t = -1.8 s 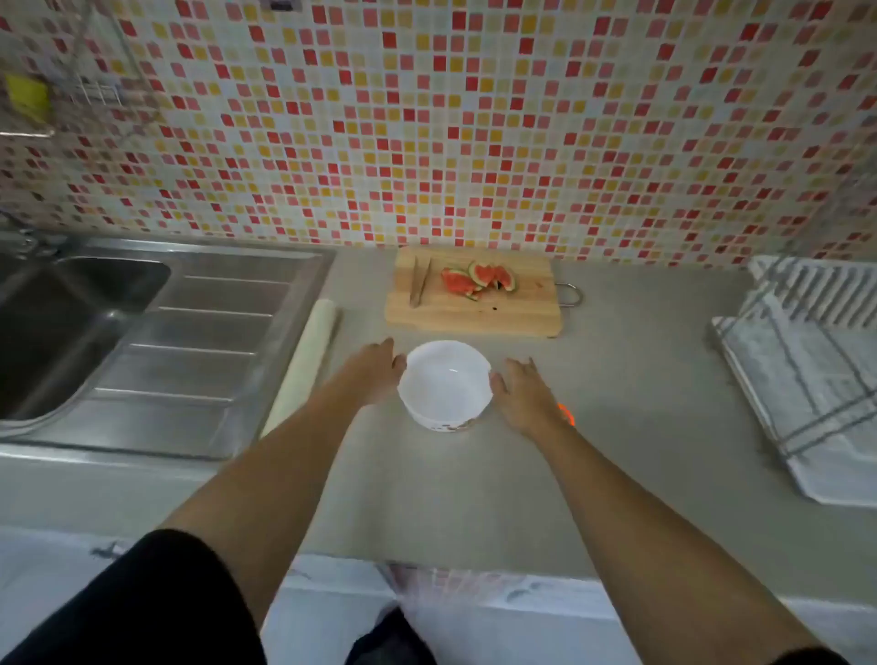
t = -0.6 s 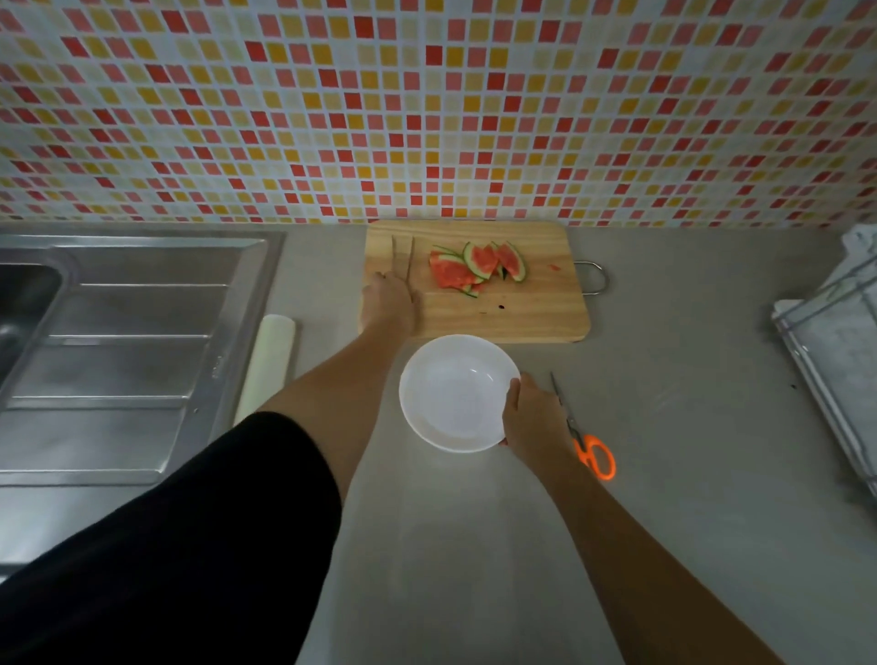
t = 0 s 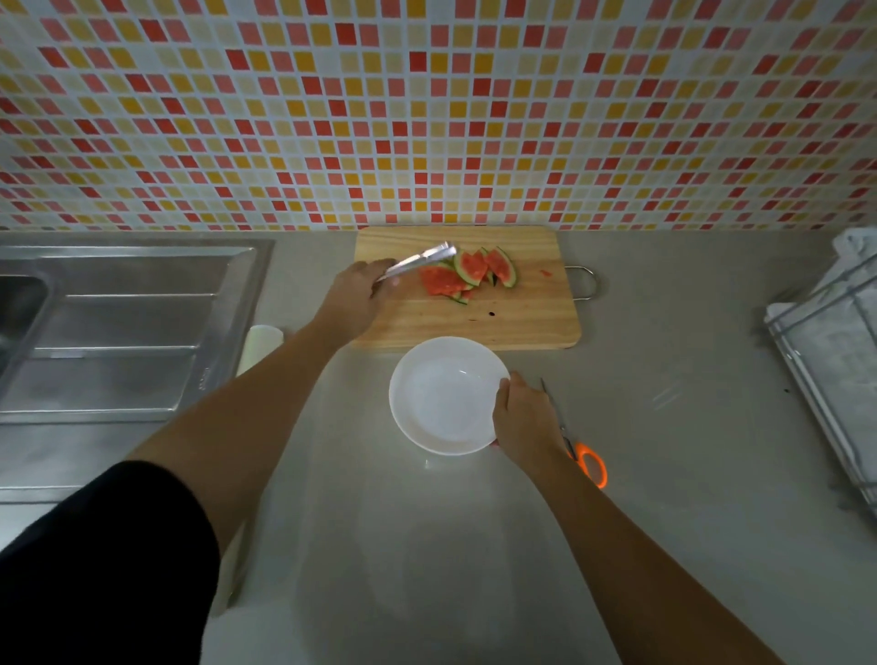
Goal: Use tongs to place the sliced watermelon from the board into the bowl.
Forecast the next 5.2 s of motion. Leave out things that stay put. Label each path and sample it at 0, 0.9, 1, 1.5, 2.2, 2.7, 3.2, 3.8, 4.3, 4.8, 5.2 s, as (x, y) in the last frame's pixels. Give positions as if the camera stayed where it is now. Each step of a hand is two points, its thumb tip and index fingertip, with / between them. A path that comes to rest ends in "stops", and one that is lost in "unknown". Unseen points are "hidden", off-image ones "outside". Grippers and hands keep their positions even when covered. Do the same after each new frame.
metal tongs: (414, 262) (434, 266) (432, 267) (416, 378) (390, 316) (413, 294) (412, 288) (420, 391) (396, 283) (412, 274) (389, 269)
small watermelon wedge: (470, 267) (474, 264) (473, 264) (466, 367) (447, 421) stops
broad watermelon slice: (440, 280) (440, 280) (440, 280) (440, 280) (440, 280) (440, 280) (449, 266) (460, 403) (473, 398) stops
left hand: (393, 277)/(392, 269) (416, 284)/(421, 268) (409, 281)/(416, 266) (361, 378)/(370, 359) (369, 323)/(368, 325) (399, 304)/(400, 302) (397, 302)/(396, 301) (375, 384)/(387, 384) (374, 284)/(368, 298) (396, 280)/(387, 286) (370, 276)/(371, 280)

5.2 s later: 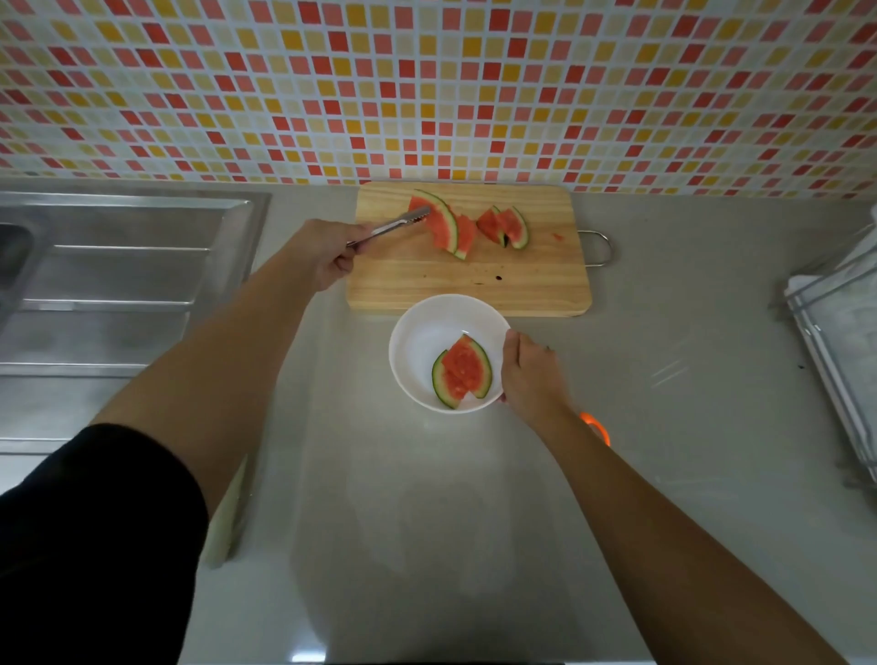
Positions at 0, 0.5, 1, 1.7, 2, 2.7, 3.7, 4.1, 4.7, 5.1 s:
metal tongs: (392, 225) (409, 320) (407, 262) (463, 224) (462, 220) (422, 288) (465, 236) (483, 228) (488, 226) (437, 237)
long curved watermelon slice: (438, 221) (450, 341) (454, 349) stops
watermelon wedge with dark rind: (491, 225) (491, 225) (491, 225) (501, 225) (500, 224) (478, 313) (475, 381) stops
watermelon wedge with pale rind: (514, 228) (514, 228) (514, 228) (514, 228) (514, 228) (514, 228) (514, 228) (526, 234) (514, 238) (465, 249)
left hand: (372, 233)/(373, 237) (380, 306)/(375, 317) (380, 244)/(370, 255) (447, 224)/(436, 234) (444, 219)/(432, 228) (388, 288)/(388, 297) (450, 234)/(441, 247) (466, 215)/(453, 233) (468, 221)/(470, 211) (415, 229)/(422, 214)
right hand: (511, 334)/(501, 355) (511, 329)/(497, 358) (513, 326)/(501, 360) (521, 328)/(510, 355) (519, 327)/(509, 355) (518, 328)/(506, 357) (526, 329)/(515, 355) stops

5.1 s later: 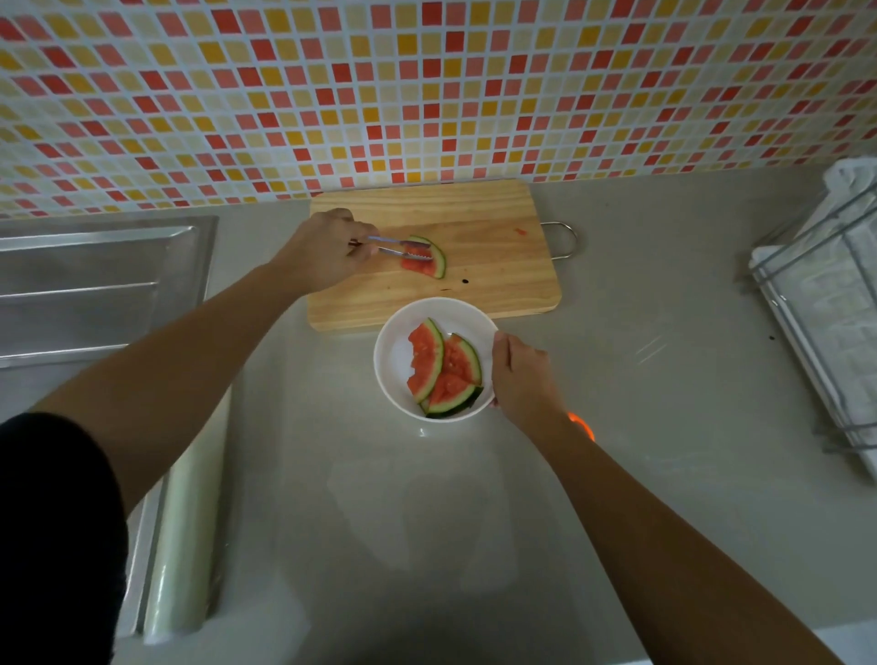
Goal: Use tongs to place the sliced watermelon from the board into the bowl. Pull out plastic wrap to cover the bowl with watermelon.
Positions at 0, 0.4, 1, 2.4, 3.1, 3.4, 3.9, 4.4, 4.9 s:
metal tongs: (395, 247) (392, 273) (395, 265) (380, 369) (349, 252) (356, 239) (353, 250) stops
watermelon wedge with pale rind: (425, 258) (423, 258) (427, 245) (426, 346) (408, 364) stops
left hand: (371, 242)/(377, 225) (366, 289)/(368, 265) (363, 282)/(374, 260) (339, 379)/(345, 359) (335, 260)/(326, 268) (352, 255)/(336, 265) (344, 254)/(321, 276) (159, 396)/(153, 399) (209, 441)/(170, 488)
right hand: (499, 334)/(490, 361) (496, 334)/(488, 361) (496, 334)/(485, 362) (498, 331)/(486, 358) (499, 336)/(488, 361) (498, 338)/(490, 365) (490, 330)/(494, 342) (290, 352)/(290, 352) (238, 407)/(236, 418)

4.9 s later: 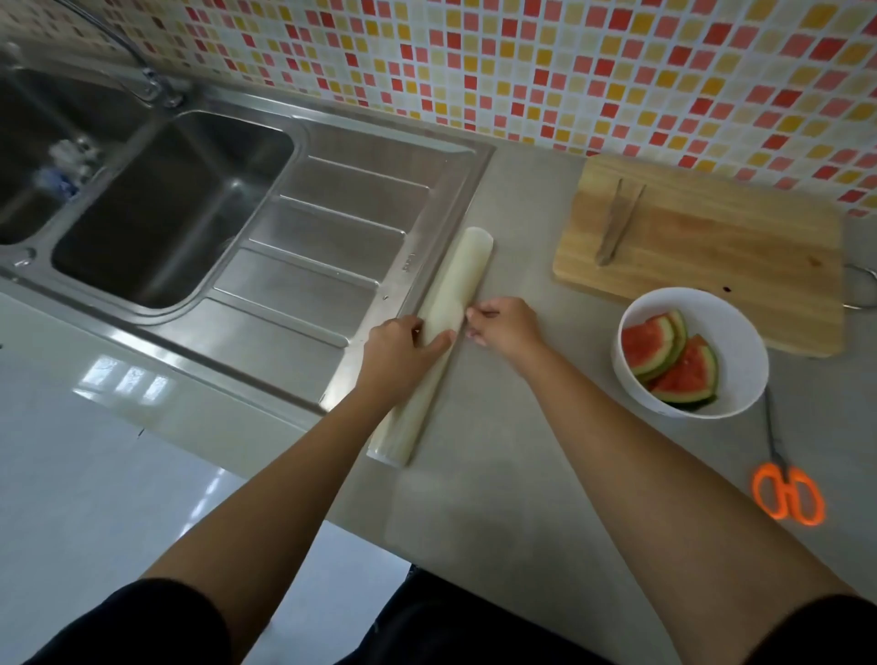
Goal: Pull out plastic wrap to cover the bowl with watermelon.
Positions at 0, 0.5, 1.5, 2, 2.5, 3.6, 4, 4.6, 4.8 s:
roll of plastic wrap: (436, 343) (455, 315) (546, 263) (552, 263) (541, 281) (526, 296) (523, 301) (592, 307) (612, 312)
left hand: (451, 330)/(415, 351) (461, 303)/(458, 317) (559, 260)/(548, 259) (569, 264)/(552, 250) (550, 275)/(558, 266) (532, 292)/(547, 272) (561, 287)/(553, 269) (640, 296)/(603, 278) (690, 302)/(635, 270)
right hand: (468, 314)/(463, 322) (489, 276)/(486, 277) (577, 295)/(581, 297) (598, 265)/(599, 286) (603, 264)/(606, 247) (637, 213)/(635, 217) (660, 189)/(641, 210) (795, 180)/(747, 198) (821, 195)/(790, 212)

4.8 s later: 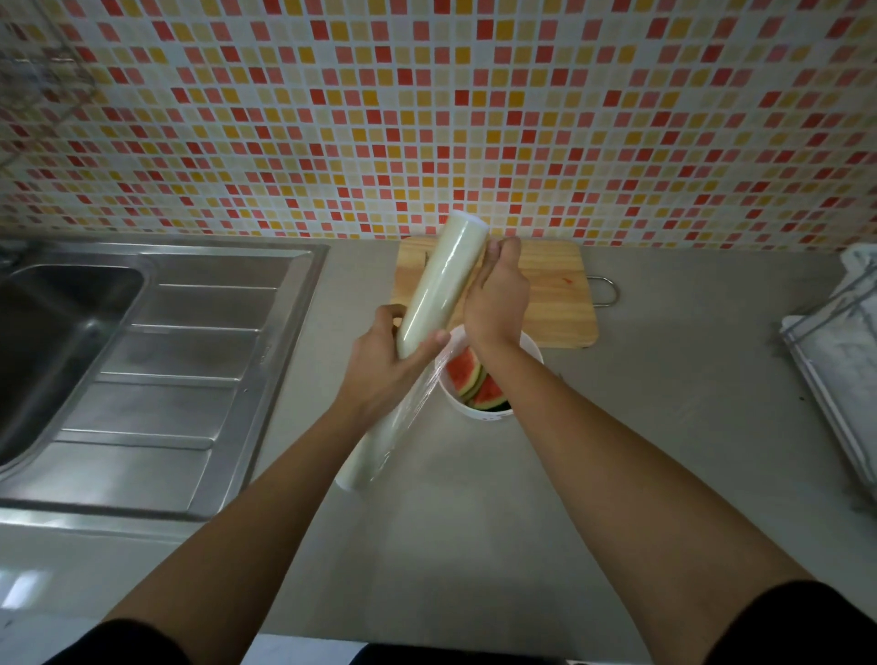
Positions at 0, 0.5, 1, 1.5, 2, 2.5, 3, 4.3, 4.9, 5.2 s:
roll of plastic wrap: (412, 351) (424, 350) (415, 296) (392, 245) (389, 239) (382, 233) (357, 230) (391, 296) (464, 364) (465, 376)
left hand: (440, 329)/(411, 316) (455, 316)/(433, 319) (439, 266)/(417, 259) (410, 219)/(387, 214) (407, 211)/(381, 211) (395, 204)/(372, 209) (370, 195)/(353, 207) (406, 240)/(406, 255) (503, 325)/(475, 324) (481, 310)/(476, 332)
right hand: (497, 244)/(488, 257) (531, 257)/(518, 272) (519, 263)/(476, 279) (384, 327)/(388, 342) (390, 349)/(391, 360) (385, 335)/(386, 342) (396, 338)/(397, 339) (475, 260)/(454, 275) (562, 320)/(549, 332) (577, 330)/(565, 345)

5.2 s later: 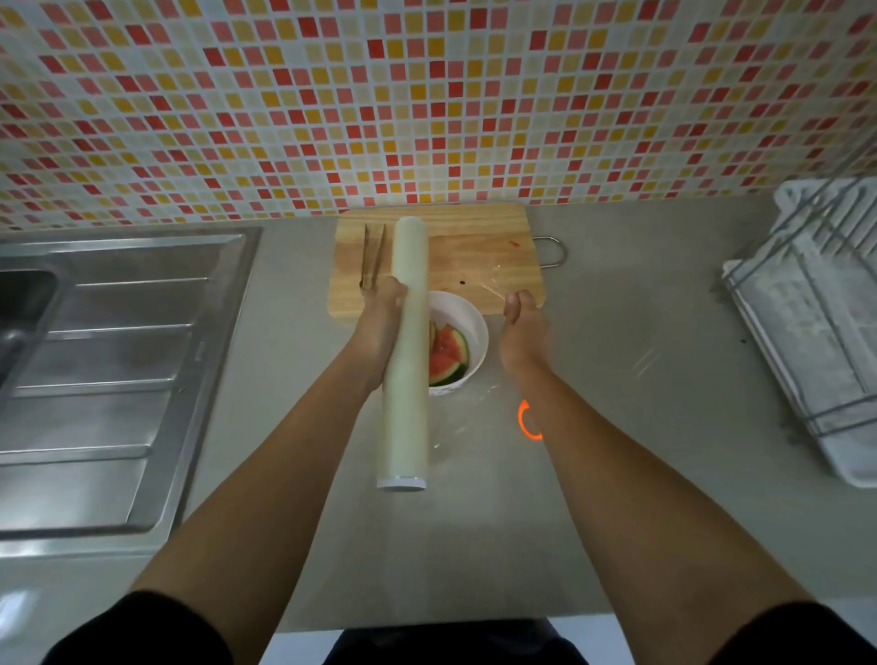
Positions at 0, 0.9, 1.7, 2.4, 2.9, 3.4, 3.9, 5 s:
roll of plastic wrap: (407, 352) (365, 352) (339, 363) (310, 372) (312, 377) stops
orange-handled scissors: (528, 411) (528, 411) (528, 411) (528, 411) (528, 411) (528, 411) (528, 411) (544, 398)
left hand: (412, 282)/(415, 305) (395, 315)/(365, 313) (351, 330)/(342, 332) (321, 329)/(317, 334) (330, 340)/(311, 347) (337, 344)/(306, 309) stops
right hand: (518, 294)/(509, 309) (518, 300)/(512, 317) (508, 308)/(504, 325) (508, 310)/(504, 322) (505, 310)/(503, 323) (491, 318)/(487, 324) (495, 320)/(499, 321) (555, 415)/(559, 404)

